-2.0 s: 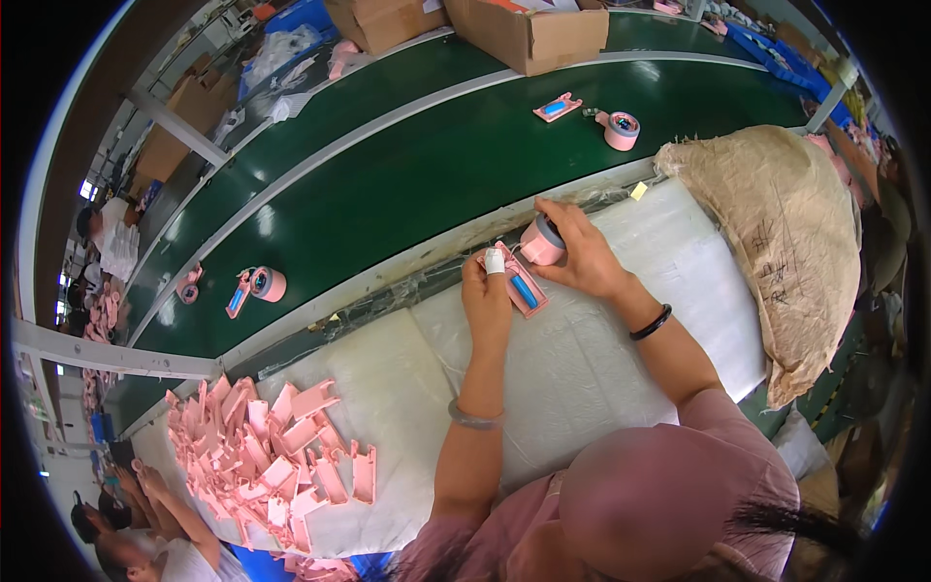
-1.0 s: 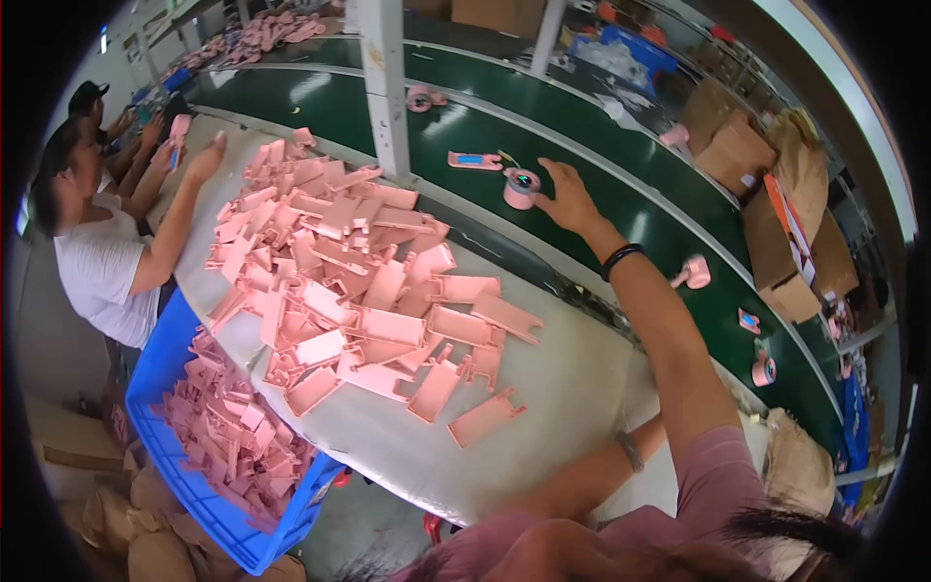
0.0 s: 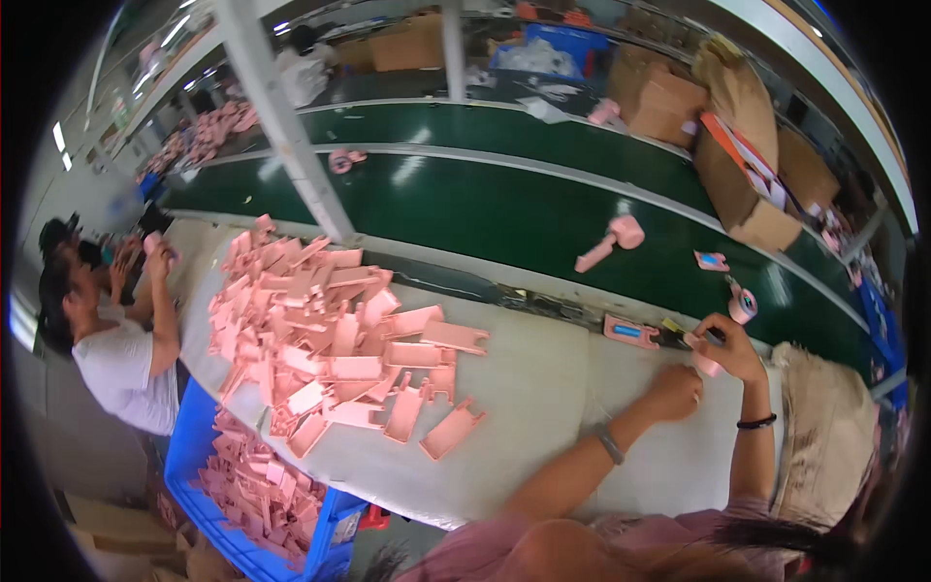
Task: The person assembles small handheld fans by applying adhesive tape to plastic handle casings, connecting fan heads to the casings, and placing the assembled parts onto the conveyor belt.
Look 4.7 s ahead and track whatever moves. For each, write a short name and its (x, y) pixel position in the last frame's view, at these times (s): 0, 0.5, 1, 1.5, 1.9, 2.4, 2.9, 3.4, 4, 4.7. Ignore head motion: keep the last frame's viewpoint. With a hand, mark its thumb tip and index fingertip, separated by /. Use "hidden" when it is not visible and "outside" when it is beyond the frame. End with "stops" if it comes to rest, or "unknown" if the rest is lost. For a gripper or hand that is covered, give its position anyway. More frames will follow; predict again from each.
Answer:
pink handheld fan with wired handle casing: (695, 349) (685, 346) (664, 352) (656, 346) (658, 341) (665, 353) (672, 357) (676, 359) stops
left hand: (686, 398)/(692, 396) (665, 372)/(685, 341) (652, 369)/(662, 321) (648, 365)/(646, 340) (664, 343)/(662, 336) (662, 349)/(666, 347) (662, 361)/(677, 345) (672, 364)/(685, 350) (672, 365)/(686, 351) (683, 364)/(693, 349)
right hand: (690, 340)/(696, 337) (694, 374)/(702, 358) (683, 375)/(680, 374) (687, 381)/(687, 380) (693, 364)/(699, 360) stops

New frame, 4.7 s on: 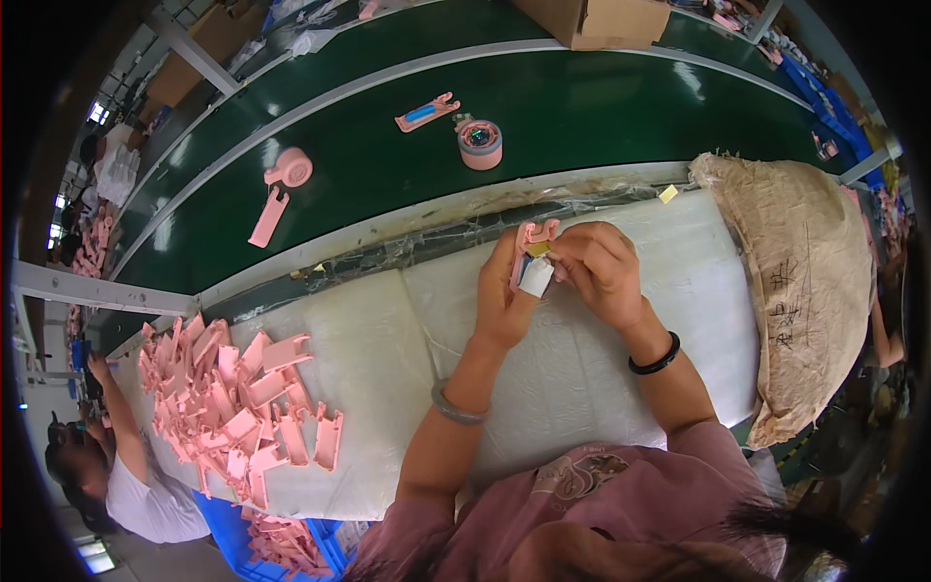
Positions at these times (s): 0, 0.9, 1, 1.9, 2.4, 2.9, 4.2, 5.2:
pink handheld fan with wired handle casing: (537, 253) (578, 256) (565, 260) (537, 271) (537, 275) (596, 250) (490, 136) (380, 153)
pink handheld fan with wired handle casing: (474, 138) (474, 138) (474, 138) (474, 138) (474, 138) (474, 138) (474, 138) (562, 263)
left hand: (538, 262)/(548, 233) (517, 239)/(527, 226) (511, 237)/(517, 223) (532, 240)/(528, 236) (526, 238)/(523, 237) (509, 239)/(511, 232) (509, 217)/(504, 198) (604, 296)/(602, 283)
right hand: (562, 254)/(558, 246) (557, 274)/(561, 229) (560, 288)/(559, 231) (576, 275)/(568, 224) (583, 258)/(571, 222) (570, 259)/(558, 227) (516, 115)/(543, 94) (552, 234)/(561, 217)

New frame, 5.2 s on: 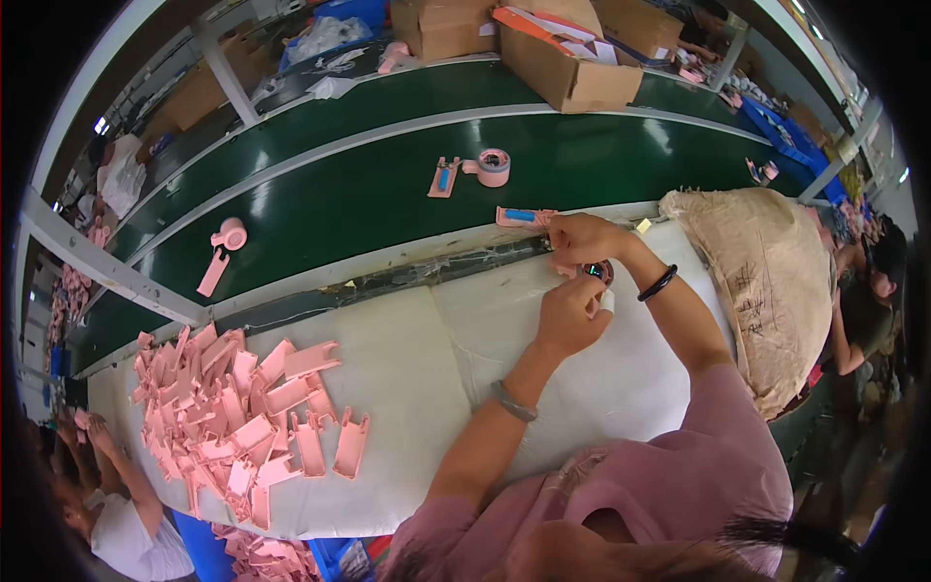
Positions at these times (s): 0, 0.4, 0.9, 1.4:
pink handheld fan with wired handle casing: (579, 262) (586, 283) (597, 302) (608, 298)
left hand: (602, 306)/(600, 295) (534, 269)/(521, 226) (567, 282)/(562, 238) (587, 298)/(572, 257)
right hand: (556, 262)/(561, 250) (562, 269)/(557, 256) (579, 286)/(578, 285) (604, 275)/(591, 277)

